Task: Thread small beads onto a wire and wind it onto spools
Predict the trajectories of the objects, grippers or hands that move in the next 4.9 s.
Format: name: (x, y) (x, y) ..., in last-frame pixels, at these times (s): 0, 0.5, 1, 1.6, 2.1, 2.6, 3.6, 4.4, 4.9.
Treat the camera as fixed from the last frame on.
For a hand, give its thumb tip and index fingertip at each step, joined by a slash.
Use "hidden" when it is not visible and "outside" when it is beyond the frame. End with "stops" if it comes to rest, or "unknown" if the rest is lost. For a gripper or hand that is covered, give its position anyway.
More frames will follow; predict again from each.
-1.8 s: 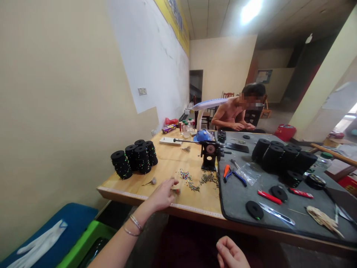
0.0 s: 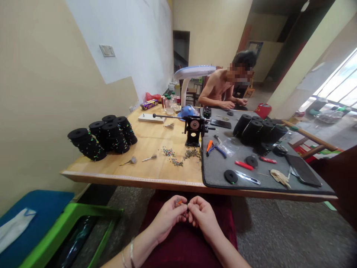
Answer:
orange-stemmed bundle of wire loops with beads: (180, 202) (179, 200) (179, 199) (180, 202) (181, 202) (179, 202) (168, 197) (177, 200) (169, 189)
left hand: (189, 205)/(186, 205) (187, 202)/(184, 205) (187, 202)/(184, 204) (189, 203)/(186, 207) (189, 203)/(186, 207) (189, 207)/(187, 209) (180, 200)/(179, 199) (187, 200)/(187, 205) (179, 191)/(176, 187)
right hand: (187, 201)/(190, 208) (187, 205)/(190, 213) (186, 206)/(189, 213) (188, 200)/(190, 205) (194, 197)/(195, 204) (192, 199)/(195, 205) (195, 205)/(198, 209) (189, 203)/(188, 193) (187, 197)/(192, 203)

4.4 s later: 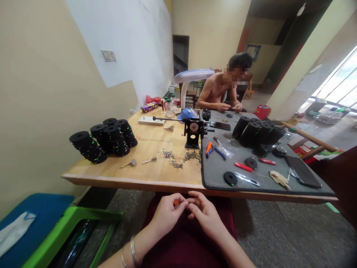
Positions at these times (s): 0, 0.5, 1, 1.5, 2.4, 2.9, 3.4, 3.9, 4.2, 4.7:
orange-stemmed bundle of wire loops with beads: (176, 202) (169, 190) (160, 166) stops
white-stemmed bundle of wire loops with beads: (151, 160) (151, 160) (153, 159) (155, 158) (183, 215) (185, 210) (181, 209) stops
left hand: (187, 202)/(187, 207) (179, 193)/(176, 190) (156, 163)/(156, 159) (157, 163)/(159, 161) (189, 209)/(183, 212) (189, 209)/(183, 212) (187, 206)/(184, 208) (185, 205)/(183, 207) (186, 205)/(183, 208) (188, 206)/(184, 209)
right hand: (188, 205)/(188, 195) (187, 199)/(192, 205) (192, 198)/(194, 205) (193, 199)/(194, 207) (185, 204)/(189, 212) (185, 204)/(189, 211) (187, 205)/(190, 213) (185, 207)/(188, 215) (185, 206)/(188, 215) (186, 203)/(190, 212)

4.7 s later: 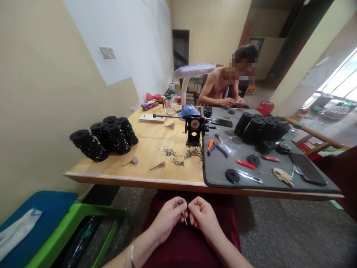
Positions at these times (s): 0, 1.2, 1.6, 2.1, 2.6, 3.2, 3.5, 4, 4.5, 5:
white-stemmed bundle of wire loops with beads: (183, 209) (185, 209) (184, 211) (186, 210) (185, 212) (182, 207) (181, 204) (171, 200) (179, 203) (178, 200)
left hand: (189, 203)/(186, 207) (190, 202)/(187, 206) (189, 201)/(187, 206) (194, 210)/(188, 209) (189, 210)/(188, 211) (192, 207)/(190, 212) (188, 199)/(187, 202) (175, 194)/(176, 194) (192, 199)/(188, 205) (190, 198)/(188, 203)
right hand: (188, 201)/(191, 209) (190, 198)/(191, 206) (187, 203)/(190, 209) (192, 199)/(194, 204) (193, 199)/(195, 205) (192, 199)/(194, 205) (189, 211)/(192, 214) (196, 205)/(199, 209) (193, 207)/(196, 214) (191, 199)/(189, 193)

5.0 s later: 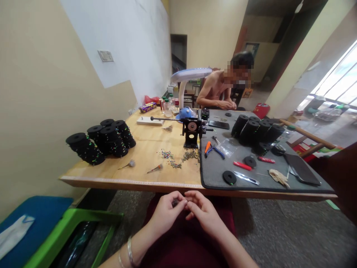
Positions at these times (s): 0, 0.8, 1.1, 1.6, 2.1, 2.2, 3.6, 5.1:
white-stemmed bundle of wire loops with beads: (175, 203) (165, 181) (162, 174) stops
left hand: (187, 201)/(185, 207) (168, 166)/(171, 164) (171, 162)/(173, 164) (172, 161)/(172, 163) (180, 184)/(178, 184) (182, 193)/(179, 193) (183, 204)/(179, 203) (183, 203)/(179, 202)
right hand: (188, 202)/(186, 196) (193, 196)/(196, 202) (195, 197)/(196, 204) (195, 199)/(196, 205) (192, 203)/(194, 210) (190, 204)/(192, 212) (182, 210)/(186, 215) (181, 209)/(185, 215)

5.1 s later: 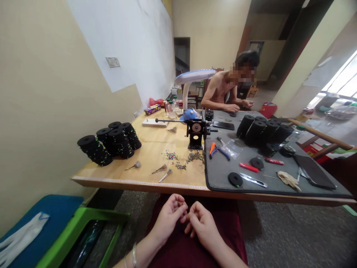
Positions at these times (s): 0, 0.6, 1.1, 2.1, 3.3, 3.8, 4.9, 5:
left hand: (188, 204)/(184, 203) (187, 204)/(184, 202) (187, 205)/(184, 203) (187, 204)/(184, 202) (186, 212)/(189, 202) (188, 203)/(187, 207) (194, 205)/(194, 215) (192, 207)/(192, 216)
right hand: (186, 211)/(190, 217) (187, 212)/(191, 217) (187, 212)/(191, 217) (187, 212)/(191, 216) (189, 209)/(190, 215) (192, 211)/(190, 216) (207, 208)/(202, 198) (194, 213)/(190, 201)

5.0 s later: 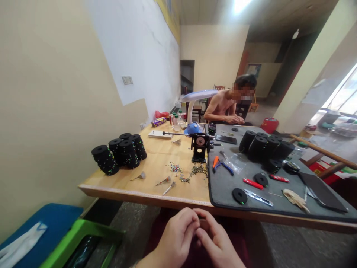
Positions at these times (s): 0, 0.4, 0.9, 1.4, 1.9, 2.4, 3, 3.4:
white-stemmed bundle of wire loops with beads: (171, 187) (170, 188) (173, 188) (190, 225) (193, 228) (194, 225) (192, 232) (189, 232)
left hand: (196, 221)/(196, 231) (177, 199)/(178, 200) (172, 189)/(174, 190) (194, 220)/(188, 222) (197, 226)/(190, 228) (197, 225)/(191, 229) (196, 222)/(193, 226) (195, 225)/(192, 227)
right hand: (198, 228)/(194, 215) (194, 219)/(197, 229) (201, 214)/(202, 223) (198, 217)/(200, 227) (195, 219)/(197, 228) (195, 220)/(197, 228) (196, 220)/(199, 231) (191, 229)/(194, 240)

